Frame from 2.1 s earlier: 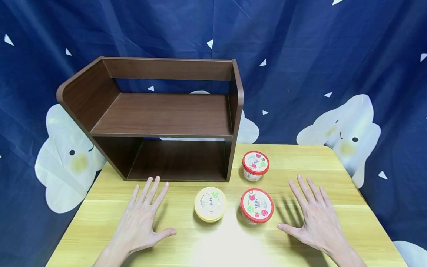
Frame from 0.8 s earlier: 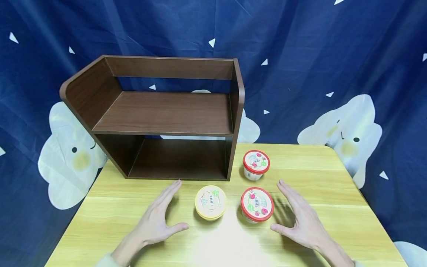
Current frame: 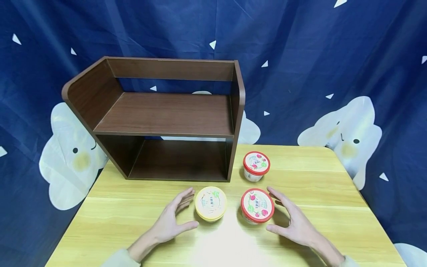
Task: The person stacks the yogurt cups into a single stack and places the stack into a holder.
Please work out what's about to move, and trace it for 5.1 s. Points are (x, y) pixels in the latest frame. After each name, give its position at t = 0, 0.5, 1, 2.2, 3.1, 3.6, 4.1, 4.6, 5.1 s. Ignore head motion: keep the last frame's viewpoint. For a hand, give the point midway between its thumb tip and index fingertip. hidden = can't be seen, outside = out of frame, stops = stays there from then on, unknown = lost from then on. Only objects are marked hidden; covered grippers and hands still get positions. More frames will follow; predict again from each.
yogurt cup with red lid: (257, 207) (257, 207) (257, 207) (257, 206) (257, 202) (254, 195) (247, 190) (241, 188) (232, 189)
left hand: (193, 206) (199, 204) (203, 205) stops
right hand: (266, 208) (264, 208) (262, 208) (261, 207) (262, 203) (259, 196) (253, 191) (247, 188) (238, 189)

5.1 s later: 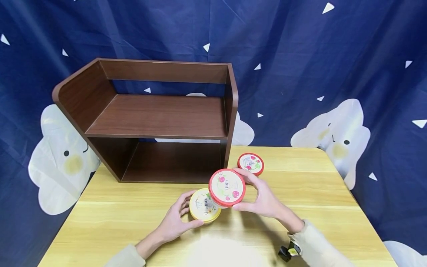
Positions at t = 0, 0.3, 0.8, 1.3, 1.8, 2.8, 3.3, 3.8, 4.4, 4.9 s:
yogurt cup with red lid: (227, 190) (221, 191) (215, 193) (211, 194) (209, 196) stops
right hand: (232, 190) (227, 191) (221, 192) (217, 193) (215, 194) (212, 193) (212, 193) (226, 193) (250, 183) (265, 168)

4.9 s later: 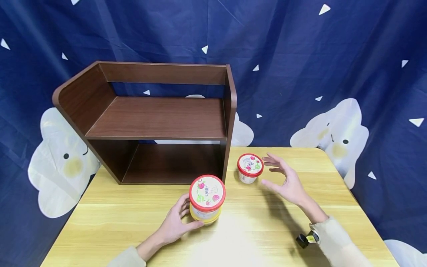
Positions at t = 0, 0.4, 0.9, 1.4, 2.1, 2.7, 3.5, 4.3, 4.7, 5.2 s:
yogurt cup with red lid: (250, 168) (250, 168) (250, 168) (250, 168) (249, 168) (250, 168) (256, 173) (258, 177) (253, 178) (249, 176)
right hand: (264, 168) (265, 165) (262, 166) (256, 168) (254, 167) (254, 168) (260, 172) (262, 176) (258, 178) (255, 176)

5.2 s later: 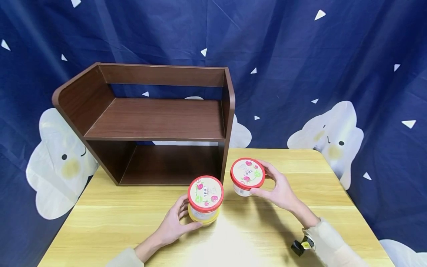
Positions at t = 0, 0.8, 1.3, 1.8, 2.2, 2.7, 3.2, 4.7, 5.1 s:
yogurt cup with red lid: (247, 177) (241, 173) (235, 170) (226, 171) (218, 174) (211, 177) (207, 178) stops
right hand: (253, 177) (247, 174) (241, 171) (232, 171) (224, 175) (217, 176) (211, 177) (210, 175) (217, 164)

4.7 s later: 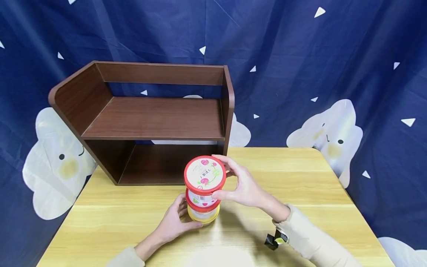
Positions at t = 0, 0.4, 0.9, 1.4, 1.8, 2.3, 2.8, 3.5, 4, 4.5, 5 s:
yogurt cup with yellow lid: (204, 213) (203, 213) (204, 212) (204, 213) (203, 213) (204, 213) (204, 213) (198, 206) (180, 196) (170, 186) (157, 169)
yogurt cup with red lid: (204, 202) (204, 202) (204, 202) (204, 202) (204, 202) (204, 202) (204, 202) (196, 194) (176, 180) (164, 168) (147, 148)
yogurt cup with red lid: (205, 177) (205, 177) (205, 177) (205, 177) (205, 177) (205, 177) (205, 177) (193, 169) (169, 153) (153, 139) (128, 113)
left hand: (196, 209) (196, 208) (196, 208) (196, 208) (196, 208) (196, 209) (197, 208) (191, 204) (173, 193) (160, 185) (146, 170)
right hand: (209, 175) (217, 163) (232, 144) (233, 132) (229, 130) stops

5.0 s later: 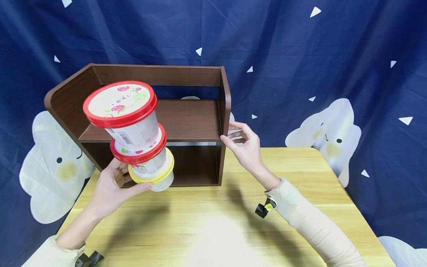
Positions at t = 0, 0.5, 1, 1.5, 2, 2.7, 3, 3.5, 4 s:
yogurt cup with yellow lid: (154, 171) (144, 155) (141, 140) (145, 132) (152, 130) (155, 124) stops
yogurt cup with red lid: (142, 151) (129, 130) (124, 111) (131, 102) (141, 100) (146, 94) stops
yogurt cup with red lid: (125, 115) (104, 85) (93, 57) (107, 48) (123, 51) (135, 48) stops
left hand: (143, 172) (132, 151) (127, 135) (133, 125) (139, 121) (143, 114) stops

